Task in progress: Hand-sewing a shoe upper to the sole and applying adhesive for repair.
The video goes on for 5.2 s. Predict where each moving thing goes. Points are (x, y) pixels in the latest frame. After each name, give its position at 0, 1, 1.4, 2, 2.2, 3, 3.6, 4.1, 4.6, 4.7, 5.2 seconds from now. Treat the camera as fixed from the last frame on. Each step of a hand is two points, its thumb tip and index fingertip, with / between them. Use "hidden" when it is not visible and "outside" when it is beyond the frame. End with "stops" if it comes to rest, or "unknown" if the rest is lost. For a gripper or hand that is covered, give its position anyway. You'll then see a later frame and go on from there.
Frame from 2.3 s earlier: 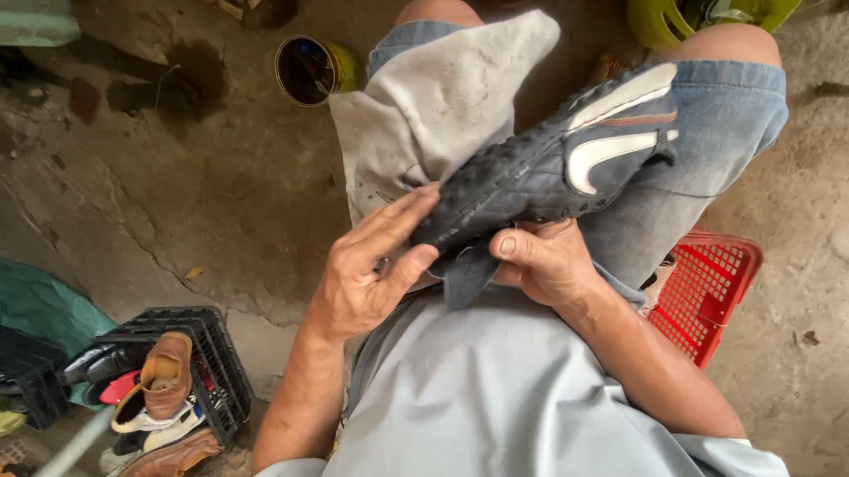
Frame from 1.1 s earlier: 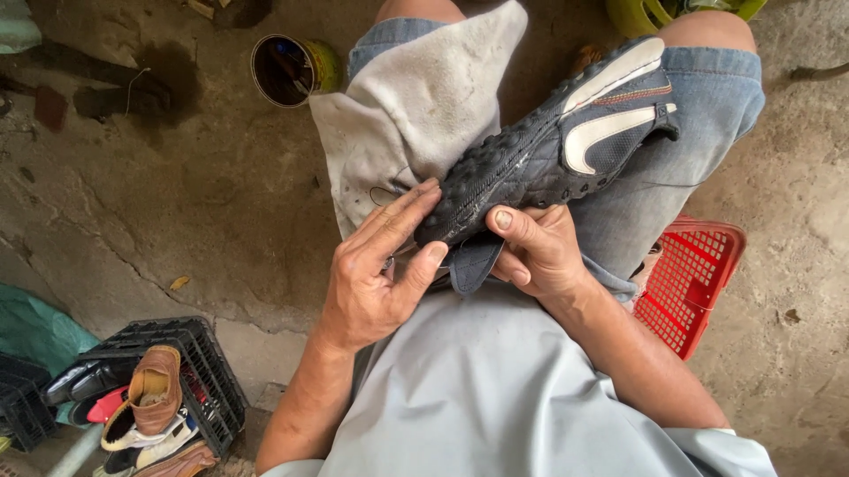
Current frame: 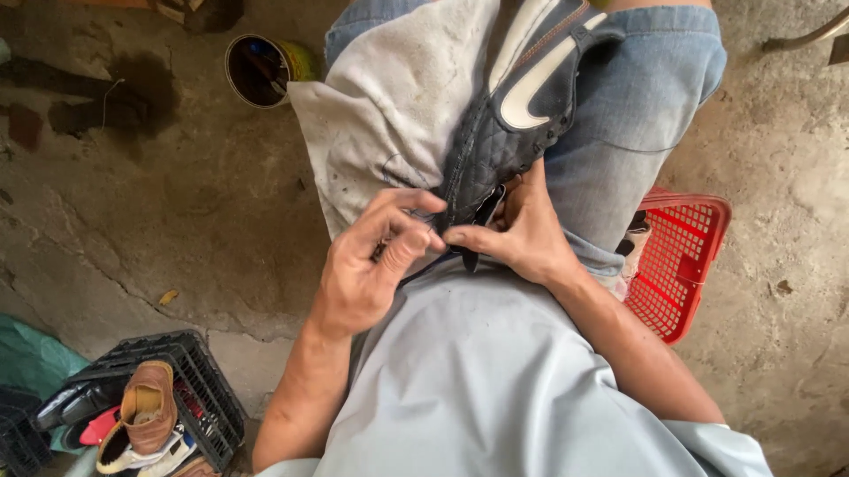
black soccer shoe with white swoosh: (515, 113) (521, 127) (527, 131) stops
sewing awl: (381, 248) (438, 237) (464, 232) (462, 238) (459, 225) (452, 232) (460, 235) (463, 248) (441, 237) (450, 239) (461, 230)
black sewing thread: (401, 172) (442, 202) stops
left hand: (423, 227)/(432, 251) (420, 264)/(404, 226) (419, 254)/(448, 229) (408, 251)/(453, 233) (406, 241)/(451, 220) (388, 253)/(438, 231) (404, 254)/(456, 235) (409, 260)/(455, 243) (385, 256)/(432, 233) (392, 257)/(443, 234) (399, 251)/(455, 225)
right hand: (455, 230)/(494, 152) (497, 239)/(513, 126) (502, 248)/(513, 132) (497, 242)/(507, 132) (492, 240)/(505, 135) stops

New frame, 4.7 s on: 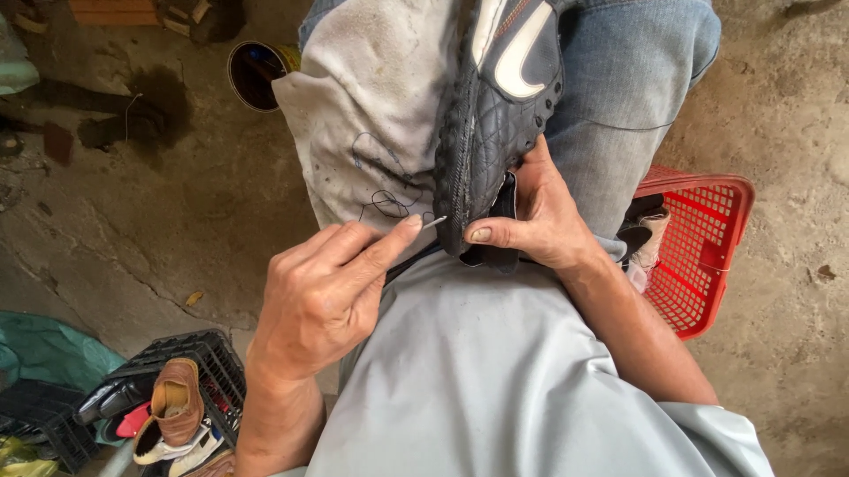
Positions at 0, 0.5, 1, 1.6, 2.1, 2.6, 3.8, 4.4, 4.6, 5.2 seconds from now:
black soccer shoe with white swoosh: (496, 117) (499, 115) (500, 115) (525, 115) (518, 111) (500, 118) (493, 102) (490, 89) stops
sewing awl: (426, 225) (437, 215) (386, 242) (441, 223) (451, 218) (438, 236) (429, 204) (436, 180) (438, 189) (421, 195)
left hand: (369, 245)/(415, 220) (377, 239)/(428, 210) (365, 260)/(380, 231) (390, 246)/(428, 221) (401, 238)/(443, 217) (400, 257)/(425, 232) (378, 222)/(416, 199) (388, 204)/(428, 177) (387, 204)/(426, 180) (374, 215)/(412, 188)
right hand: (474, 234)/(489, 123) (473, 230)/(491, 122) (473, 233)/(498, 117) (481, 239)/(524, 119) (475, 237)/(509, 128) (469, 231)/(493, 117) (461, 211)/(490, 108) (461, 189)/(482, 90) stops

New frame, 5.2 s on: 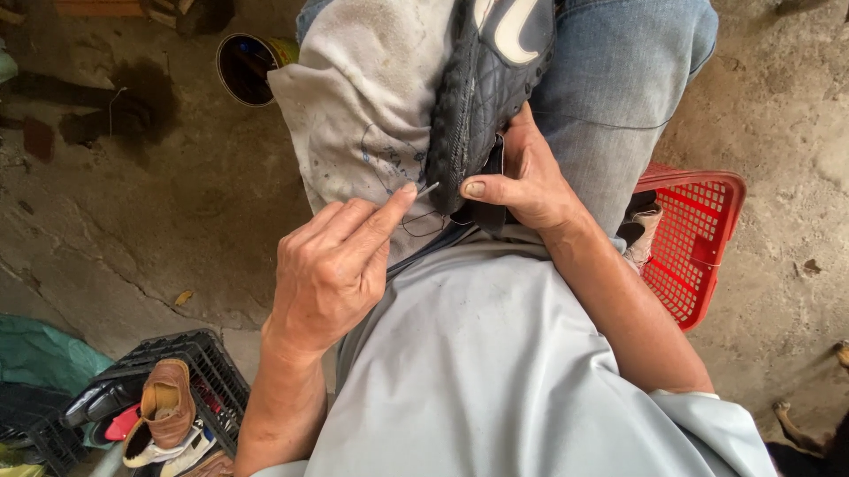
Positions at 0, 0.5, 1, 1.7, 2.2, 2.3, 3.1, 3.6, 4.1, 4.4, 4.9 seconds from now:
sewing awl: (421, 193) (435, 178) (428, 158) (439, 170) (400, 171) (394, 162) (374, 123) (357, 90) (333, 223) (372, 198) (430, 162)
black sewing thread: (395, 166) (395, 166) (395, 166) (395, 166) (395, 166) (395, 166) (414, 168) (424, 170) (403, 182) (400, 155) (400, 155)
left hand: (372, 214)/(411, 186) (384, 208)/(427, 170) (422, 190)/(438, 144) (405, 207)/(434, 172) (393, 195)/(405, 149) (385, 192)/(394, 150) (454, 120)/(466, 125) (395, 100)/(409, 112) (375, 193)/(384, 198) (399, 228)/(405, 180) (386, 183)/(423, 159)
right hand: (466, 185)/(478, 85) (464, 184)/(475, 91) (461, 179)/(479, 87) (457, 180)/(475, 93) (464, 176)/(482, 84) (463, 175)/(480, 88) (441, 189)/(471, 99) (451, 179)/(471, 91) (471, 157)/(463, 87) (465, 153)/(459, 88) (467, 154)/(457, 90)

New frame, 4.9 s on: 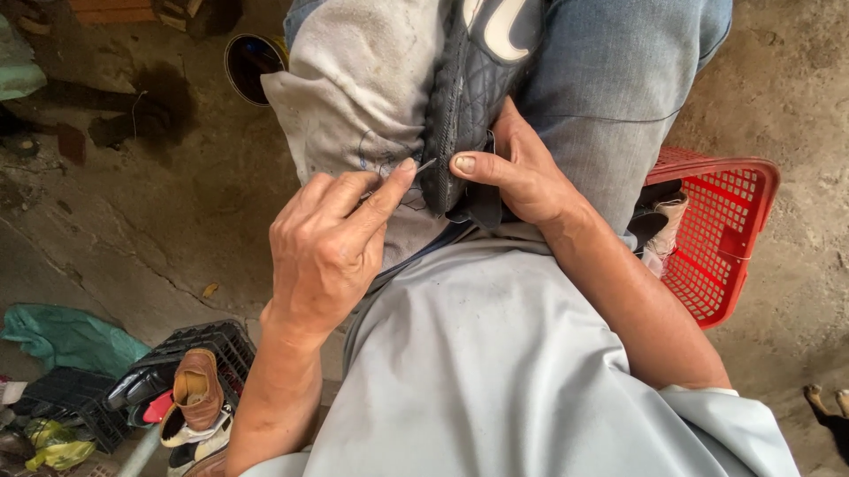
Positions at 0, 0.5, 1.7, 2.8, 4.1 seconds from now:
black soccer shoe with white swoosh: (478, 82) (477, 81) (477, 83) (481, 76) (471, 156)
sewing awl: (419, 168) (427, 191) (367, 193) (81, 307) hidden
black sewing thread: (387, 162) (387, 162) (407, 175) (372, 160) (339, 144)
left hand: (376, 190)/(411, 166) (368, 199)/(417, 183) (400, 206)/(390, 139) outside (405, 251)/(385, 178)
right hand: (456, 159)/(450, 89) (456, 159)/(449, 87) (455, 163)/(451, 89) (446, 174)/(456, 96) (682, 232)/(646, 258)

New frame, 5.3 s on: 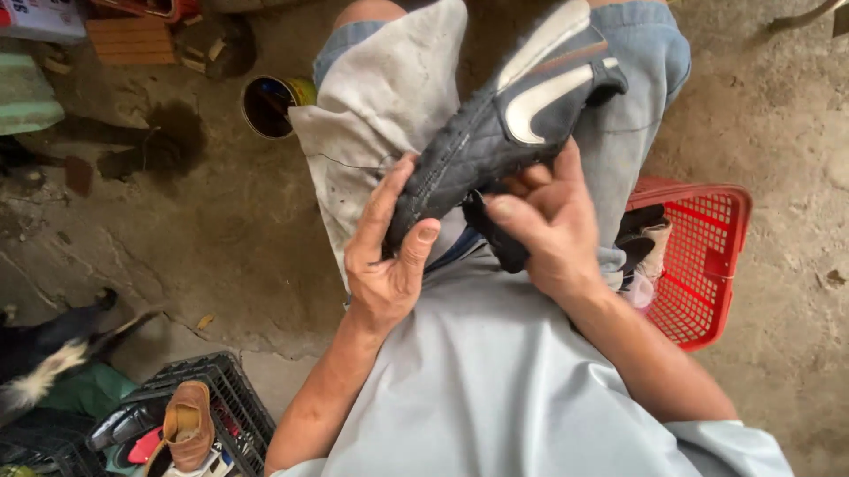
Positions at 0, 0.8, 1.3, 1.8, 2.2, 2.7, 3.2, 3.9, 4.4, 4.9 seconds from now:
black soccer shoe with white swoosh: (501, 133) (475, 118) (476, 115) (483, 110) stops
sewing awl: hidden hidden (379, 252) (392, 273) hidden hidden hidden (430, 216) (390, 229) (127, 298)
black sewing thread: (361, 167) (361, 167) (397, 180) (404, 198) (409, 166) (441, 165) (386, 114) (386, 114) (413, 178) (409, 187)
left hand: (431, 225)/(401, 171) (413, 231)/(414, 184) (417, 229)/(418, 233) (441, 266)/(434, 280) (440, 209)/(435, 238) (407, 97)/(412, 138) (393, 215)/(368, 167) (404, 250)/(421, 219) (394, 241)/(383, 198) (154, 268)/(181, 275)
right hand: (495, 202)/(536, 123) (444, 231)/(509, 108) (455, 232)/(508, 104) (467, 219)/(501, 106) (470, 214)/(499, 106) (466, 214)/(492, 106) (472, 218)/(497, 104) stops

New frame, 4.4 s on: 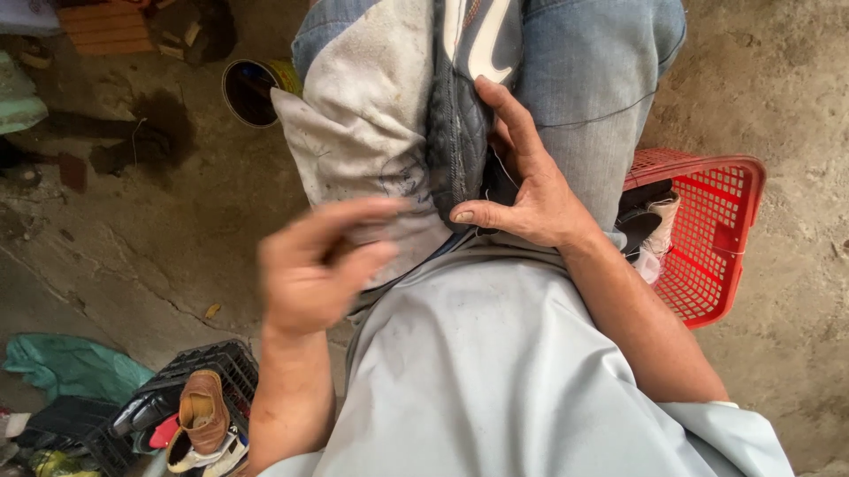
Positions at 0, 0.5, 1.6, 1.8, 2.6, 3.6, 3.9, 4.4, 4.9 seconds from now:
black soccer shoe with white swoosh: (471, 93) (466, 91) (423, 153) (430, 162) (424, 162) (466, 77) (470, 83) (469, 78) (476, 76)
sewing awl: (371, 232) (102, 318) (283, 250) (311, 259) (315, 259) (404, 254) (404, 227) (379, 227) (305, 239)
black sewing thread: (391, 179) (391, 185) (233, 156) (233, 156) (233, 156) (233, 156) (233, 156) (388, 168) (427, 181)
left hand: (377, 244)/(363, 200) (128, 285)/(157, 290) (333, 229)/(316, 181) (365, 229)/(341, 176) (368, 225)/(343, 180) (453, 224)/(434, 183) (427, 195)/(422, 144) (433, 216)/(435, 240) (380, 208)/(388, 231)
right hand: (459, 214)/(487, 88) (456, 210)/(484, 85) (479, 224)/(486, 182) (488, 226)/(507, 235) (621, 189)/(649, 168) (467, 193)/(502, 82) (460, 195)/(509, 78) (458, 190)/(504, 78) (459, 185)/(510, 77)

